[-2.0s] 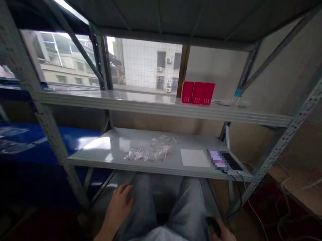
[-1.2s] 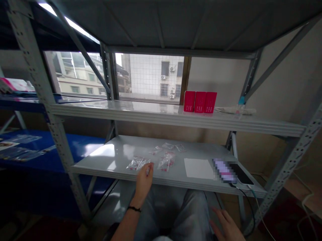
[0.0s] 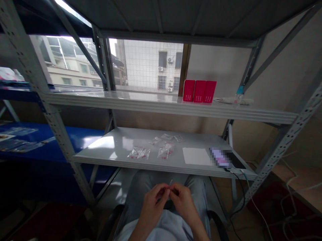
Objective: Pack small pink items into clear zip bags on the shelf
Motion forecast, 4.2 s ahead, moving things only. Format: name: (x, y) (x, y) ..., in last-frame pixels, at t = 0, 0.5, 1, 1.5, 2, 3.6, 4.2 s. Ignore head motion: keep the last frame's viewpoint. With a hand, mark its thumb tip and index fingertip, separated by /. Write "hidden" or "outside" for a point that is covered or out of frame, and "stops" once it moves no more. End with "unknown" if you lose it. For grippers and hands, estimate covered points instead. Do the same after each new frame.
small clear zip bag: (169, 187) (168, 189) (165, 195) (163, 195) (166, 180) (154, 176) (153, 178)
left hand: (170, 191)/(172, 189) (168, 191)/(169, 189) (162, 192)/(165, 196) (159, 193)/(161, 198) (168, 197)/(172, 206) (156, 170)/(153, 172) (157, 173)/(155, 176)
right hand: (168, 191)/(168, 197) (167, 192)/(168, 201) (166, 192)/(166, 203) (168, 196)/(162, 201) (170, 188)/(168, 184) (192, 146)/(191, 149) (190, 150)/(191, 151)

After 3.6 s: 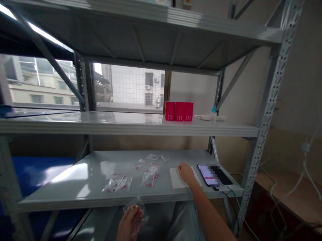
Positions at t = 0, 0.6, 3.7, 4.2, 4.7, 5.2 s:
small clear zip bag: hidden (150, 175) (143, 178) (150, 206) (153, 210) (151, 218)
left hand: (139, 203)/(136, 205) (140, 207)/(137, 211) (141, 179)/(142, 177) (142, 201)/(142, 198) (150, 213)/(153, 211) (147, 214)/(151, 218)
right hand: (179, 165)/(179, 168) (179, 169)/(179, 170) outside/(207, 224) (156, 205)/(156, 211) (150, 215)/(149, 223) (155, 212)/(153, 224)

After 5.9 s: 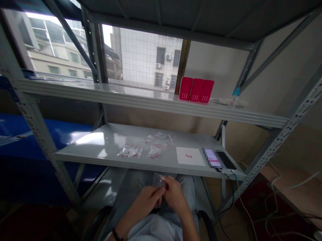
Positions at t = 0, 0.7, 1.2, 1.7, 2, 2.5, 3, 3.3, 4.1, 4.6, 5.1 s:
small clear zip bag: (159, 181) (152, 179) (156, 179) (164, 136) (161, 137) hidden hidden hidden hidden hidden hidden
small clear zip bag: hidden hidden hidden hidden hidden (169, 142) (169, 142) (168, 142) (167, 176) (164, 179) (155, 193)
left hand: (164, 188)/(161, 206) (161, 176)/(154, 167) (159, 174)/(158, 171) (171, 133)/(169, 136) (165, 141)/(164, 138) (158, 156)/(158, 152) (155, 157)/(156, 155) (153, 154)/(155, 155) (159, 159)/(159, 153) (161, 180)/(163, 180) (157, 194)/(156, 205)
right hand: (162, 187)/(157, 184) (163, 180)/(159, 179) (163, 181)/(161, 184) (192, 146)/(191, 151) (186, 148)/(186, 150) (186, 148)/(187, 150) (175, 145)/(174, 146) (174, 146)/(171, 145) (170, 175)/(168, 180) (165, 180)/(166, 186) (154, 198)/(155, 206)

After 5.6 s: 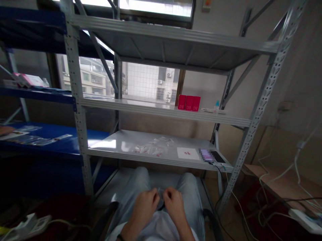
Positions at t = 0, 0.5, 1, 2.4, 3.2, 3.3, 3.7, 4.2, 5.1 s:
small clear zip bag: (161, 197) (163, 185) (164, 158) (157, 162) (161, 138) (163, 139) (164, 141) hidden hidden
small clear zip bag: (156, 139) (156, 139) (156, 139) (156, 139) (157, 139) (157, 139) (157, 139) (156, 140) (160, 165)
left hand: (156, 195)/(159, 200) (160, 185)/(161, 189) (167, 167)/(170, 175) (156, 158)/(156, 158) (164, 136)/(163, 138) (166, 135)/(165, 136) (159, 139)/(158, 137) (157, 140)/(156, 141) (157, 161)/(156, 159)
right hand: (165, 193)/(164, 200) (165, 189)/(162, 195) (167, 161)/(167, 156) (174, 163)/(172, 165) (185, 148)/(185, 151) (185, 149)/(185, 151) (187, 146)/(186, 149) (189, 146)/(188, 150) (163, 165)/(164, 171)

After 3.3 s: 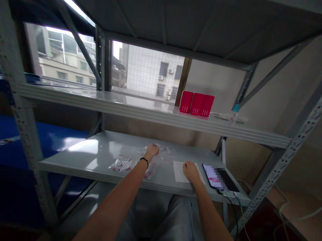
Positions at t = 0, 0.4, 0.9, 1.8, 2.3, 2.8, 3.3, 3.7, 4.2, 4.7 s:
small clear zip bag: (148, 149) (149, 149) (147, 151) (145, 205) (152, 207) (148, 212) (149, 214) (157, 200) (141, 197) (147, 202)
left hand: (160, 144)/(159, 144) (151, 148)/(151, 146) (149, 150)/(147, 151) (140, 198)/(140, 190) (150, 212)/(153, 211) (149, 209)/(150, 215) (145, 208)/(147, 214) (156, 200)/(156, 211) (146, 186)/(147, 180) (150, 193)/(152, 191)
right hand: (185, 164)/(184, 166) (187, 162)/(186, 165) (191, 163)/(189, 168) (150, 205)/(150, 216) (147, 211)/(146, 222) (147, 214)/(143, 224) (156, 209)/(153, 215) (158, 205)/(153, 210) (153, 206)/(152, 204) (154, 202)/(151, 199)

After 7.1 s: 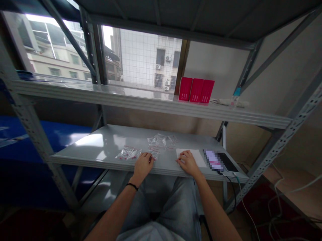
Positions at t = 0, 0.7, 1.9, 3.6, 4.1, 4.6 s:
small clear zip bag: (153, 154) (150, 156) (157, 187) (153, 171) (141, 139) (145, 141)
left hand: (152, 158)/(153, 159) (150, 155)/(152, 156) (155, 188)/(158, 192) (155, 166)/(157, 167) (146, 137)/(142, 136) (157, 155)/(158, 154)
right hand: (178, 160)/(178, 160) (184, 150)/(182, 146) (156, 191)/(156, 200) (176, 177)/(175, 185) (186, 141)/(187, 138) unknown

